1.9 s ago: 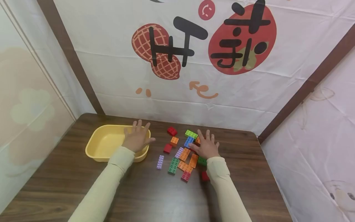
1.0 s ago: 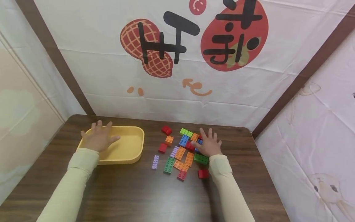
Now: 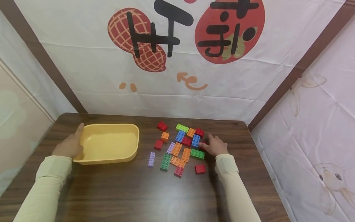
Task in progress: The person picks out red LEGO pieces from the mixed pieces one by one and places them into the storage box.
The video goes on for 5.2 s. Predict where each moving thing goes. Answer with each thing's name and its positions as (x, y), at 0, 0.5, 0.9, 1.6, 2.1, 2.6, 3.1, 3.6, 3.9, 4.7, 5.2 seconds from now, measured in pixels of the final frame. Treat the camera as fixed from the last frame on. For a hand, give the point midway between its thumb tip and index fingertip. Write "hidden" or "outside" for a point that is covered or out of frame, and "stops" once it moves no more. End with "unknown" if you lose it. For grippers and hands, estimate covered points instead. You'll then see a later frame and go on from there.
yellow plastic storage box: (106, 144) (106, 143) (107, 144) (112, 145) (115, 146) (116, 146) (119, 148) stops
small red LEGO brick: hidden (206, 143) (206, 144) (203, 139) (200, 134) (190, 130) (178, 126) (163, 124) (153, 124) (118, 133) (109, 138)
left hand: (74, 134) (74, 134) (74, 134) (80, 135) (83, 135) (85, 136) (88, 137) stops
right hand: (196, 140) (196, 142) (197, 144) (194, 139) (190, 134) (181, 130) (169, 127) (155, 126) (145, 125) (112, 134) (102, 138)

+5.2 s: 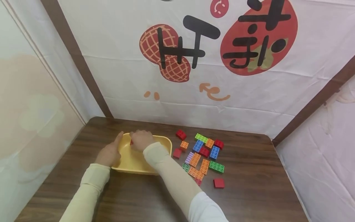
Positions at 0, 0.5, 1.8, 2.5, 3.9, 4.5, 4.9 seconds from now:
right hand: (126, 142) (123, 146) (123, 148) (131, 142) (163, 134) (182, 136) (198, 139)

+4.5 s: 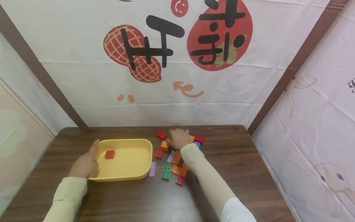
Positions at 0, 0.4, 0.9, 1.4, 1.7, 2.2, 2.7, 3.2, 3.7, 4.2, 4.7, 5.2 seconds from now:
red LEGO brick: (199, 139) (198, 139) (197, 138) (203, 138) (202, 136) (188, 130) (160, 130) (137, 135) (126, 144) (120, 150) (121, 153) (123, 154)
right hand: (161, 136) (177, 137) (191, 138) (196, 137) (195, 136) (181, 131) (154, 132) (131, 136) (121, 145) (115, 151) (118, 153) (121, 153)

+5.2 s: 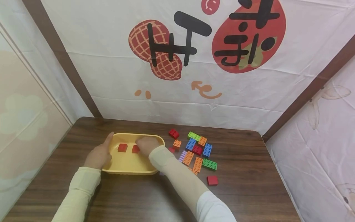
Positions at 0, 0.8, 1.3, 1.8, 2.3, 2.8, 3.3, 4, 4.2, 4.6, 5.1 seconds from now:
red LEGO brick: (172, 150) (172, 150) (172, 150) (172, 150) (171, 153) (173, 143) (161, 134) (146, 146) (147, 147) (150, 148) (153, 150)
right hand: (134, 148) (136, 149) (146, 135) (162, 143) (163, 154) (165, 142) (154, 132) (141, 147) (143, 149) (142, 148) (147, 135)

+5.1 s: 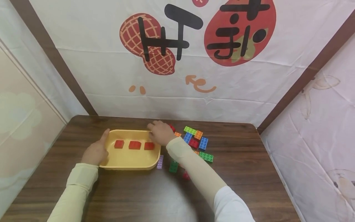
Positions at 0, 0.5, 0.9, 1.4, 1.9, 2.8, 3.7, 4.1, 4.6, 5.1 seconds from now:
red LEGO brick: (172, 128) (168, 129) (167, 129) (167, 126) (167, 123) (152, 126) (135, 137) (131, 150) (130, 156) (130, 155)
right hand: (143, 132) (160, 126) (160, 128) (160, 127) (160, 124) (146, 128) (130, 139) (125, 150) (125, 153) (123, 154)

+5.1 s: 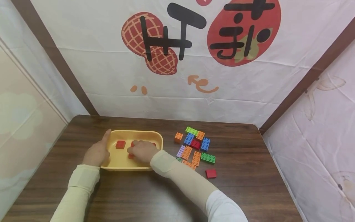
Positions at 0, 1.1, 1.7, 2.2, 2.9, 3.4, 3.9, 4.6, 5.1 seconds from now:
red LEGO brick: (196, 144) (196, 144) (196, 144) (196, 143) (196, 143) (198, 137) (186, 130) (161, 134) (142, 147)
right hand: (125, 155) (134, 139) (155, 134) (176, 135) (188, 142) (190, 137) (178, 130) (153, 135) (134, 148)

